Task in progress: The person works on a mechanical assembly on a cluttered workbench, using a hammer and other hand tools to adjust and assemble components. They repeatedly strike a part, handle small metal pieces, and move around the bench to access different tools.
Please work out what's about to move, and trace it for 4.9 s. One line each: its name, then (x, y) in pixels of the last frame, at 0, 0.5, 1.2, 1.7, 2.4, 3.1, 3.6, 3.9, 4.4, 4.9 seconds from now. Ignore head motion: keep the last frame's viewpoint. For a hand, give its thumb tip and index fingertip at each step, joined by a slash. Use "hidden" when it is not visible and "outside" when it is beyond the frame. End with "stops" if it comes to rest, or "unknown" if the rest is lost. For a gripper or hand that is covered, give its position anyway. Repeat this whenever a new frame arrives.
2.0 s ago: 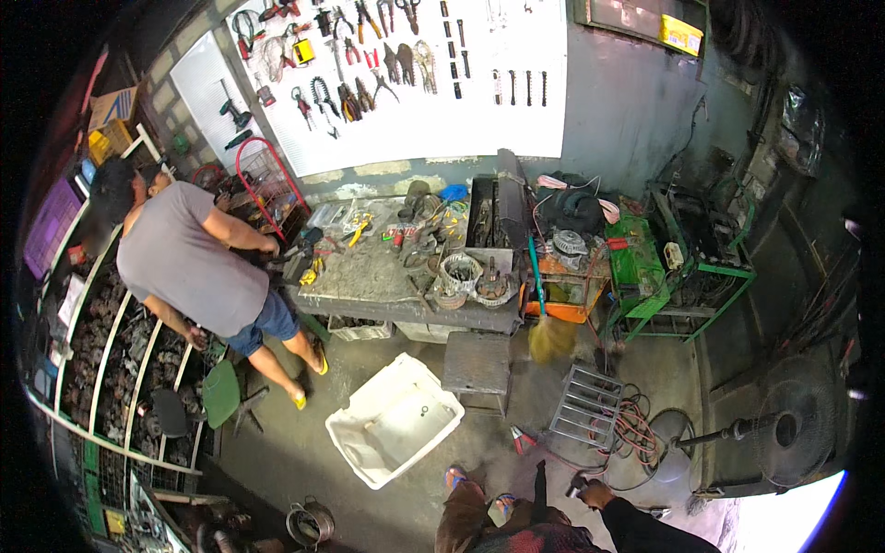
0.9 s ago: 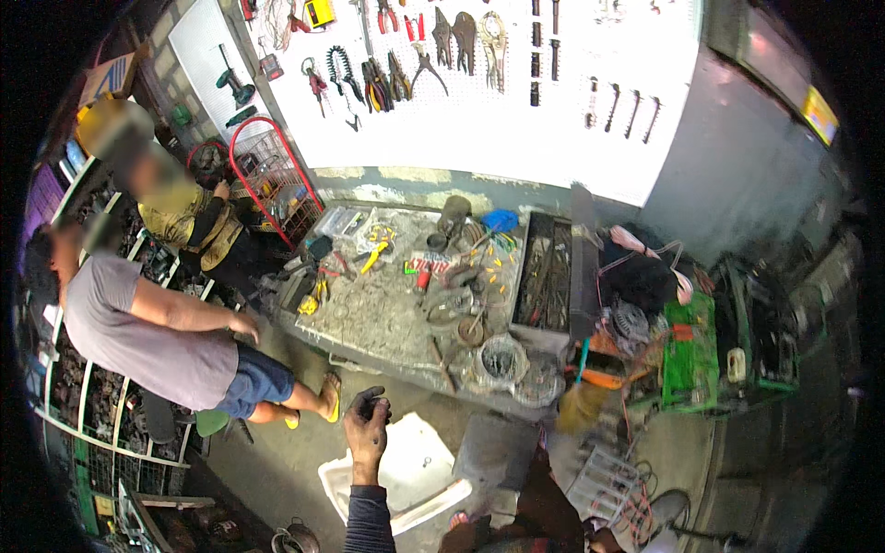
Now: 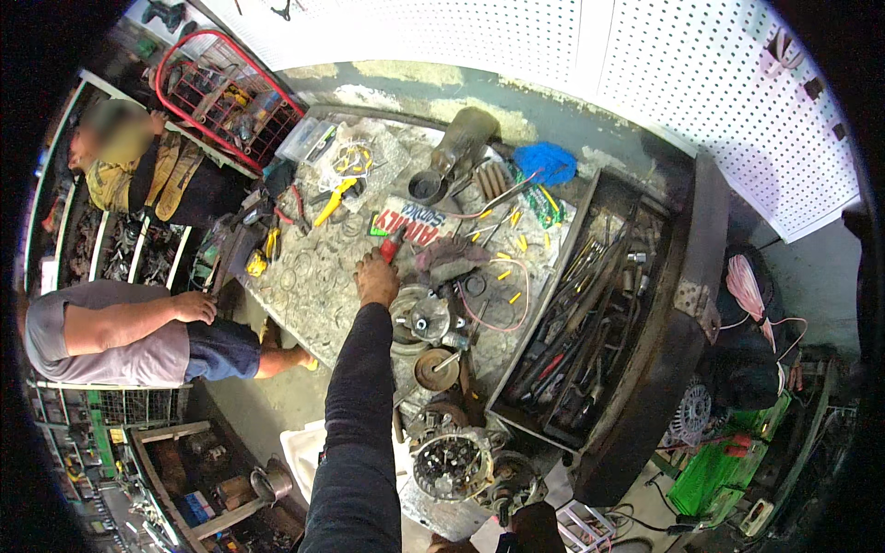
red-handled impact driver: (389, 250) (362, 282) (526, 540) (615, 527) outside outside outside outside outside outside
blue-handled claw hammer: hidden hidden outside outside outside (587, 529) hidden hidden hidden outside
metal toolbox lid: (666, 332) (666, 332) (672, 336) (684, 350) (679, 350) (679, 350) hidden hidden hidden hidden
left hand: (390, 266)/(377, 254) (363, 280)/(345, 289) (572, 525)/(580, 462) (621, 541)/(637, 487) (557, 541)/(549, 488) outside outside outside outside outside
right hand: outside outside outside outside outside (578, 539)/(578, 533) outside outside/(409, 549) (308, 546)/(312, 532) outside

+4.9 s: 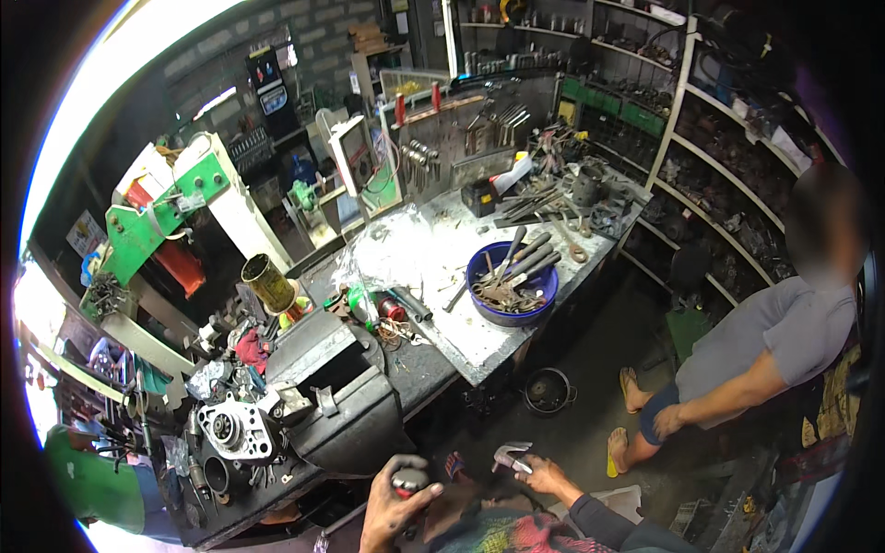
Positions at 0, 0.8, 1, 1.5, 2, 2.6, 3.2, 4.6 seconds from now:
red-handled impact driver: (408, 485) (440, 361) (440, 351) (438, 342) (444, 376) (418, 415) (260, 530) (280, 391)
blue-handled claw hammer: (523, 466) (429, 327) (425, 315) (440, 300) (439, 311) stops
left hand: (440, 486)/(425, 476) (464, 356)/(447, 348) (462, 345)/(444, 341) (463, 337)/(439, 336) (468, 365)/(444, 371) (451, 410)/(418, 375) (268, 515)/(257, 515) (289, 398)/(282, 386)
right hand: (514, 476)/(522, 460) (416, 320)/(420, 288) (415, 319)/(421, 285) (440, 316)/(430, 304) (555, 230)/(549, 235) (480, 344)/(469, 344) (398, 315)/(397, 302) (367, 339)/(391, 333)

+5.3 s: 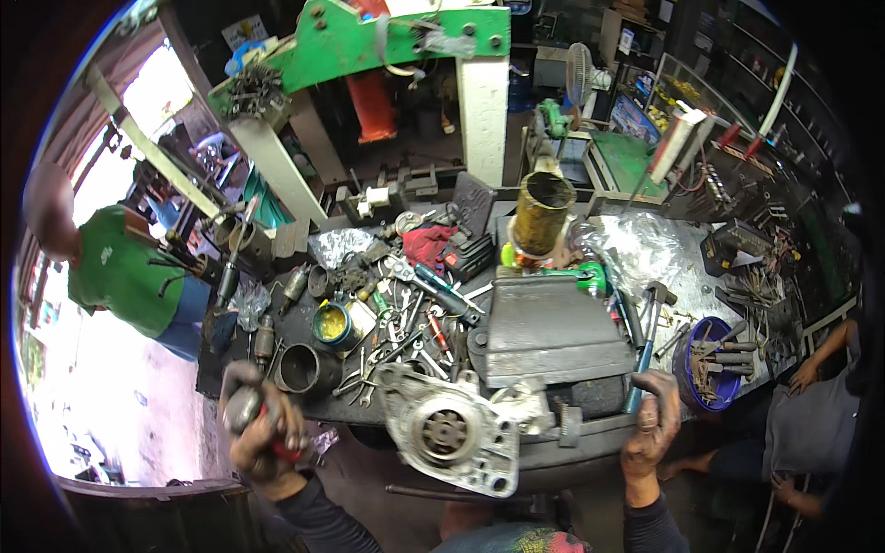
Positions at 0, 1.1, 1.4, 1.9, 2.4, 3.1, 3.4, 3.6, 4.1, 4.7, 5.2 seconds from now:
red-handled impact driver: (265, 429) outside (277, 419) (277, 427) (258, 458) (253, 454) (231, 441) (240, 434) (287, 429) hidden (578, 194)
dark socket extension with bit: (361, 384) (361, 384) (361, 384) (361, 384) (361, 384) (345, 395) (324, 419) (319, 468) (316, 471) outside (564, 424)
left hand: (262, 422)/(250, 372) outside (303, 416)/(284, 387) (302, 425)/(286, 411) (260, 438)/(252, 425) (242, 426)/(236, 414) (216, 417)/(210, 403) (230, 410)/(220, 392) (288, 398)/(280, 377) unknown
right hand: (648, 399)/(638, 380) (656, 377)/(653, 376) (706, 398)/(695, 392) (358, 419)/(352, 401) (382, 354)/(380, 334) (366, 379)/(363, 356) (330, 437)/(342, 418) (327, 485)/(323, 461) (353, 479)/(353, 461) (484, 513)/(497, 461) (515, 387)/(518, 349)

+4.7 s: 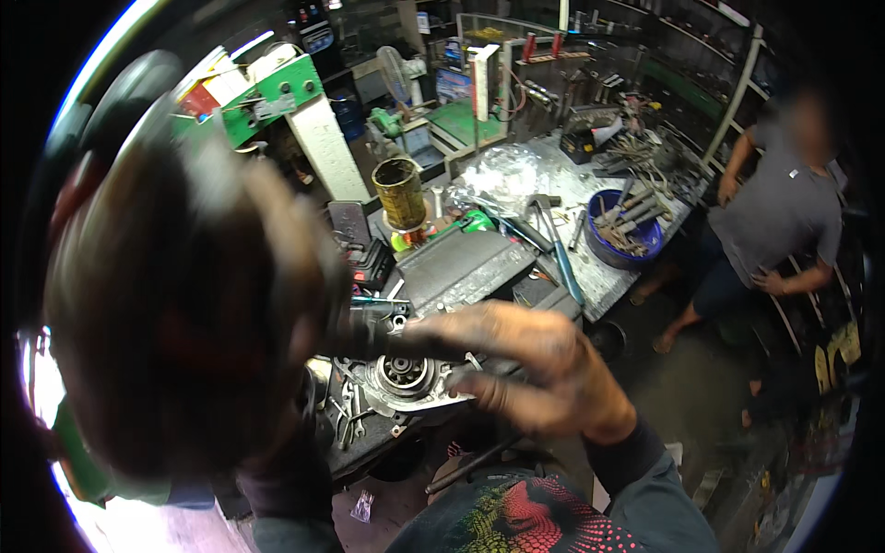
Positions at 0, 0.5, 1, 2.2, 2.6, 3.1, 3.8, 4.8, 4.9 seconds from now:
red-handled impact driver: (124, 166) (349, 139) (357, 156) (374, 170) (372, 167) (411, 161) (424, 165) (402, 164) (418, 164)
blue-handled claw hammer: (557, 249) (557, 249) (557, 249) (557, 249) (559, 250) (603, 234) (246, 63) (150, 63) (225, 114)
dark socket extension with bit: (371, 341) (417, 268) (427, 275) (479, 212) (481, 211) hidden hidden (423, 297) (423, 304)
left hand: (140, 254)/(209, 94) (423, 110)/(401, 89) (453, 117)/(431, 101) (456, 173)/(398, 165) (440, 169)/(394, 170) (485, 163)/(446, 167) (481, 166)/(458, 175) (486, 161)/(450, 173) (490, 164)/(454, 175)
right hand: (456, 390)/(423, 330) (435, 308)/(422, 283) (446, 308)/(435, 288) (558, 249)/(572, 239) (547, 244)/(563, 236) (600, 177)/(594, 192) (561, 104)/(535, 73) (378, 188)/(426, 119) (442, 180)/(463, 118)

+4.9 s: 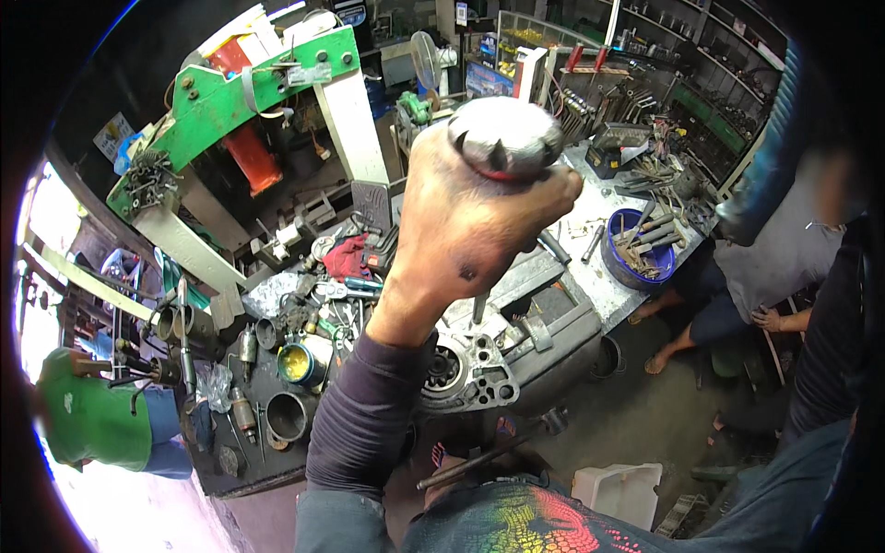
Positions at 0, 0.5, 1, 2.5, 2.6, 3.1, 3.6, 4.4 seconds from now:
red-handled impact driver: (503, 163) (501, 203) (513, 152) (214, 235) (178, 295) (238, 546) (281, 508) (276, 472)
blue-handled claw hammer: (772, 152) (631, 46) hidden (580, 287) (579, 288) (589, 280) (598, 270) hidden
dark socket extension with bit: (480, 308) (483, 300) (475, 306) (349, 263) (313, 309) (310, 500) (361, 476) (330, 481)
left hand: (578, 180)/(539, 183) (590, 193)/(543, 183) (572, 180)/(549, 181) (359, 266)/(354, 261) (311, 304)/(305, 301) (301, 505)/(290, 492) (368, 471)/(361, 467) (341, 483)/(335, 479)
right hand: (659, 226)/(619, 146) (584, 38)/(573, 38) (681, 222)/(647, 145) (591, 300)/(599, 280) (580, 288)/(588, 262) (563, 256)/(564, 237) (594, 219)/(588, 223) (365, 489)/(373, 493)

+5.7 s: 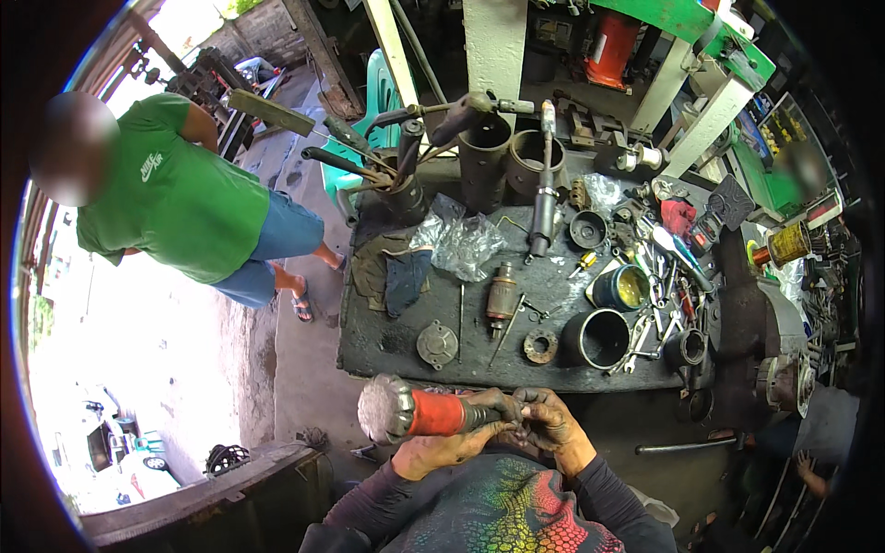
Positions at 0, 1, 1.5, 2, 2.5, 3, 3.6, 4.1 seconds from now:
red-handled impact driver: (426, 413) (308, 396) (260, 385) (251, 404) (253, 397) (310, 323) (416, 296) (419, 283)
dark socket extension with bit: (501, 412) (384, 381) (332, 363) (320, 383) (322, 378) (393, 350) (470, 340) (464, 332)
blue and olive rags: (393, 275) (373, 258) (515, 276) (399, 305) stops
small crumpled clear plastic bag: (459, 242) (459, 242) (459, 242) (458, 236) (468, 199) (416, 233) stops
left hand: (505, 428)/(507, 422) (351, 353)/(344, 356) (361, 358)/(358, 349) (355, 372)/(343, 371) (359, 369)/(346, 368) (413, 351)/(403, 343) (481, 345)/(475, 336) (474, 337)/(470, 333)
right hand: (526, 408)/(517, 409) (384, 282)/(389, 250) (525, 261)/(526, 253) (426, 283)/(438, 255) (477, 227)/(483, 213) (448, 352)/(448, 349) (505, 371)/(510, 369) (488, 361)/(495, 363)

